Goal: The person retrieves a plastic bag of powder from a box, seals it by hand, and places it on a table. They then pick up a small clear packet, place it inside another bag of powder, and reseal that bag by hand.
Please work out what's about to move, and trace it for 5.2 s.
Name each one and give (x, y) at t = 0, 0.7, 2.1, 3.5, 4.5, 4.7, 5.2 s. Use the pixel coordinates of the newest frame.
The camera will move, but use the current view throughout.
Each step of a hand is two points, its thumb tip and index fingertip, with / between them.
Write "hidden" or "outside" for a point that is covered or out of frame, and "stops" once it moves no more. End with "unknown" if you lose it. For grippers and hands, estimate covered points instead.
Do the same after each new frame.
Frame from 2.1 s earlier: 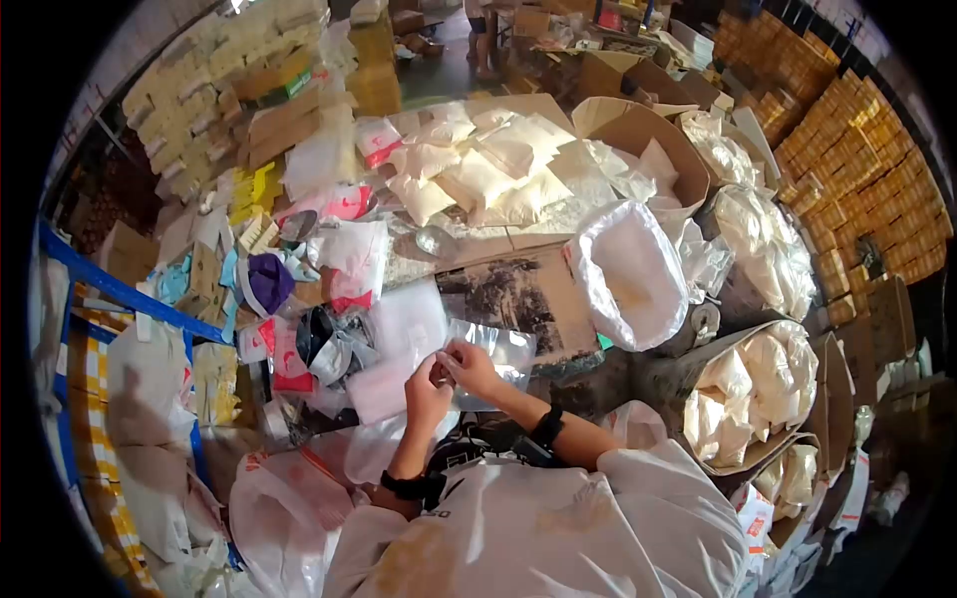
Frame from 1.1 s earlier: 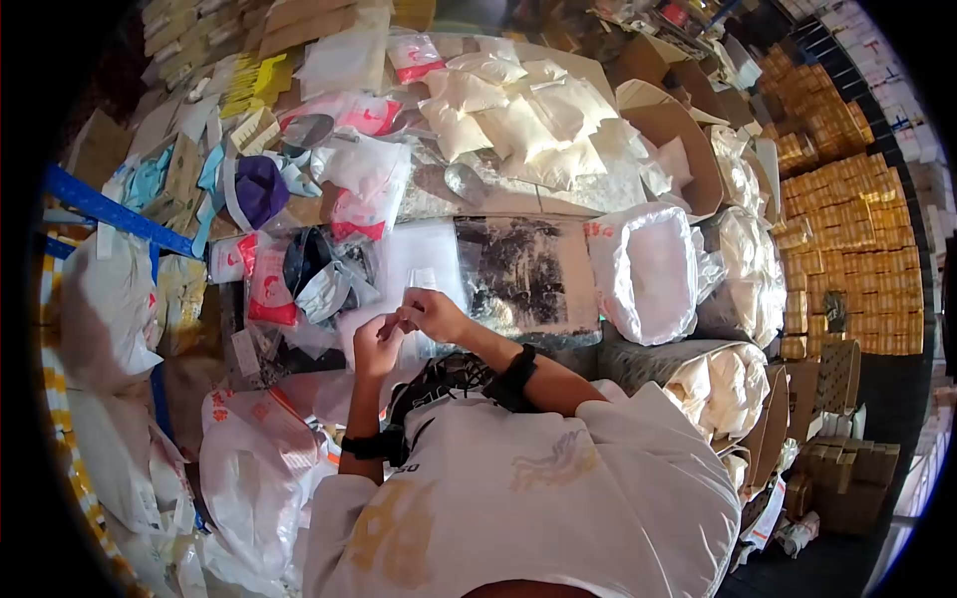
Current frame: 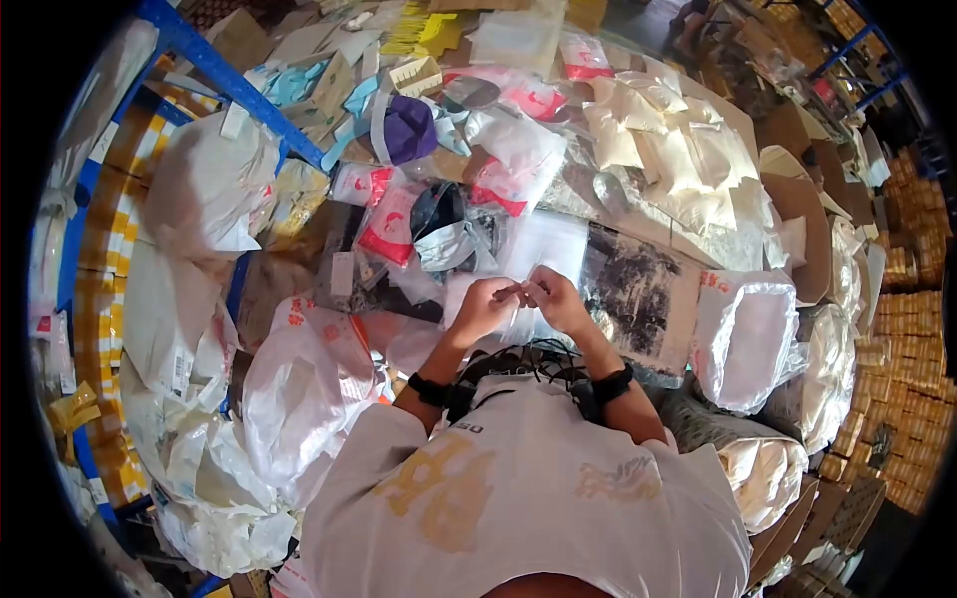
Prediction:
clear plastic zip bag: (520, 306) (524, 304) (543, 307) (541, 308) (548, 302) (549, 300) (549, 294)
left hand: (516, 298)/(523, 294) (523, 297)/(524, 293) (543, 290)/(546, 290) (540, 293)/(543, 291) (540, 304)/(549, 286) stops
right hand: (527, 284)/(530, 292) (529, 283)/(532, 292) (550, 282)/(548, 289) (553, 283)/(551, 286) stops

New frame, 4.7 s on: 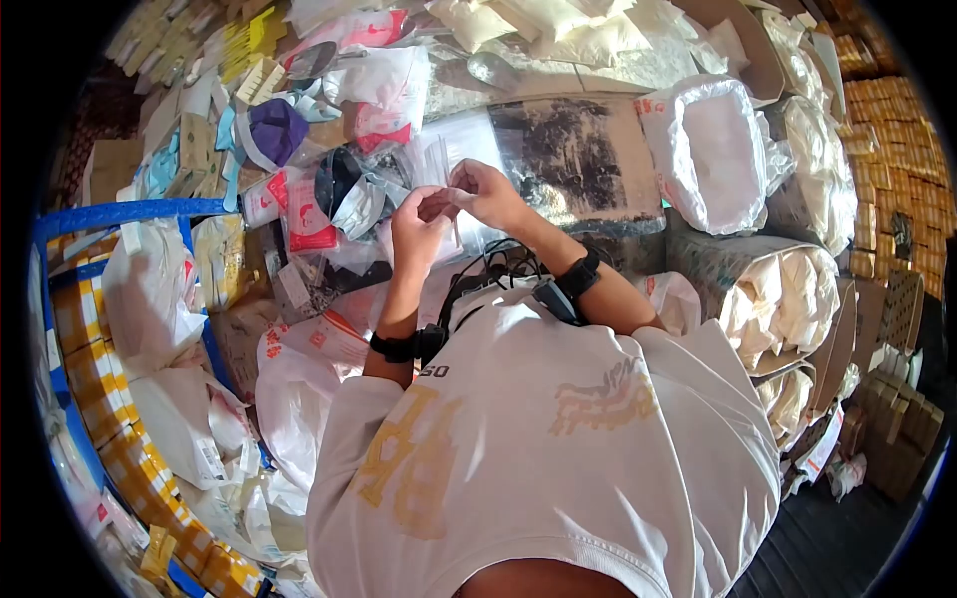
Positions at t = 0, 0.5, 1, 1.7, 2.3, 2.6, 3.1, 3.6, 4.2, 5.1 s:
clear plastic zip bag: (450, 206) (445, 200) (442, 205) (443, 201) (449, 199) (428, 203) (427, 203) (425, 189) (434, 202) (418, 208)
left hand: (448, 212)/(446, 192) (446, 213)/(442, 190) (443, 213)/(437, 192) (443, 202)/(436, 209) (441, 200)/(437, 207) (393, 195)/(390, 206) (428, 206)/(413, 215) (399, 186)/(392, 203) (402, 215)/(399, 232) (389, 224)/(386, 235)
right hand: (444, 194)/(453, 189) (441, 194)/(448, 188) (440, 197)/(439, 197) (443, 195)/(452, 203) (449, 198)/(460, 200) (469, 194)/(478, 197) (446, 201)/(461, 205) (481, 172)/(497, 173) outside outside

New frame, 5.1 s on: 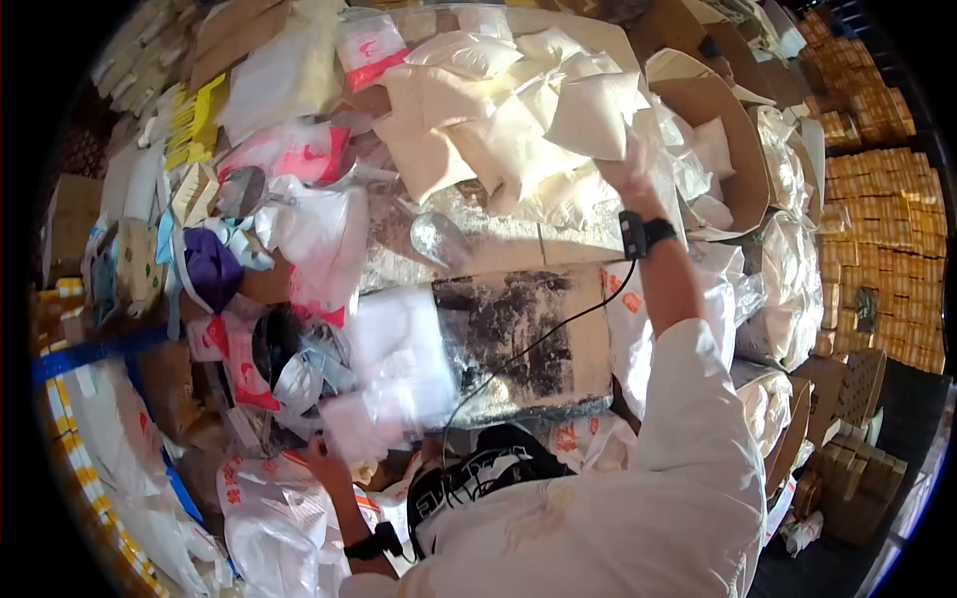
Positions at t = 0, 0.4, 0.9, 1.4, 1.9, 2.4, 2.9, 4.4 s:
clear plastic zip bag: (356, 419) (322, 407) (314, 428) (315, 416) (335, 439) (361, 445) (383, 432) (400, 427)
bag of cream powder: (592, 115) (446, 413) (395, 510) (361, 580) (360, 546) (367, 519) (385, 496) (409, 481)
left hand: (329, 438)/(327, 447) (309, 430)/(311, 424) (303, 434)/(307, 429) (306, 415)/(303, 415) (316, 452)/(335, 435) (345, 442)/(368, 439) (378, 435)/(396, 429) (375, 421)/(395, 429)
right hand: (603, 130)/(593, 117) (519, 364)/(462, 332) (446, 437)/(393, 413) (386, 505)/(361, 490) (366, 477)/(351, 470) (364, 440)/(365, 425) (382, 416)/(388, 418) (400, 416)/(400, 413)

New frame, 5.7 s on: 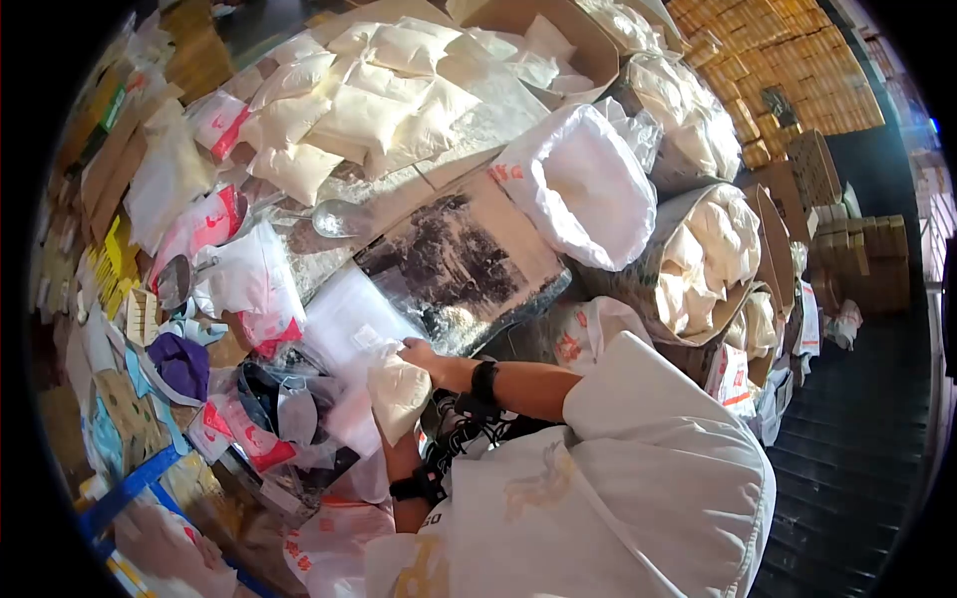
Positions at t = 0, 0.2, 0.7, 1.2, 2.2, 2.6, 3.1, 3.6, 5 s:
clear plastic zip bag: (383, 366) (392, 362) (384, 367) (381, 376) (383, 394) (392, 397) (400, 393) (382, 394) (364, 408)
bag of cream powder: (398, 393) (403, 386) (403, 392) (398, 394) (389, 400) (397, 402) (404, 398) (383, 395) (367, 407)
left hand: (405, 409)/(397, 394) (385, 381)/(390, 366) (371, 385)/(379, 369) (367, 390)/(373, 378) (361, 404)/(366, 400) (380, 405)/(382, 392) (382, 400)/(383, 408) (365, 399)/(366, 402) (363, 414)/(353, 414)
right hand: (395, 364)/(393, 355) (394, 353)/(396, 347) (393, 351)/(401, 358) (393, 357)/(390, 360) (385, 388)/(381, 383) (388, 383)/(387, 387) (406, 380)/(406, 382) (385, 378)/(389, 375) (384, 406)/(366, 401)

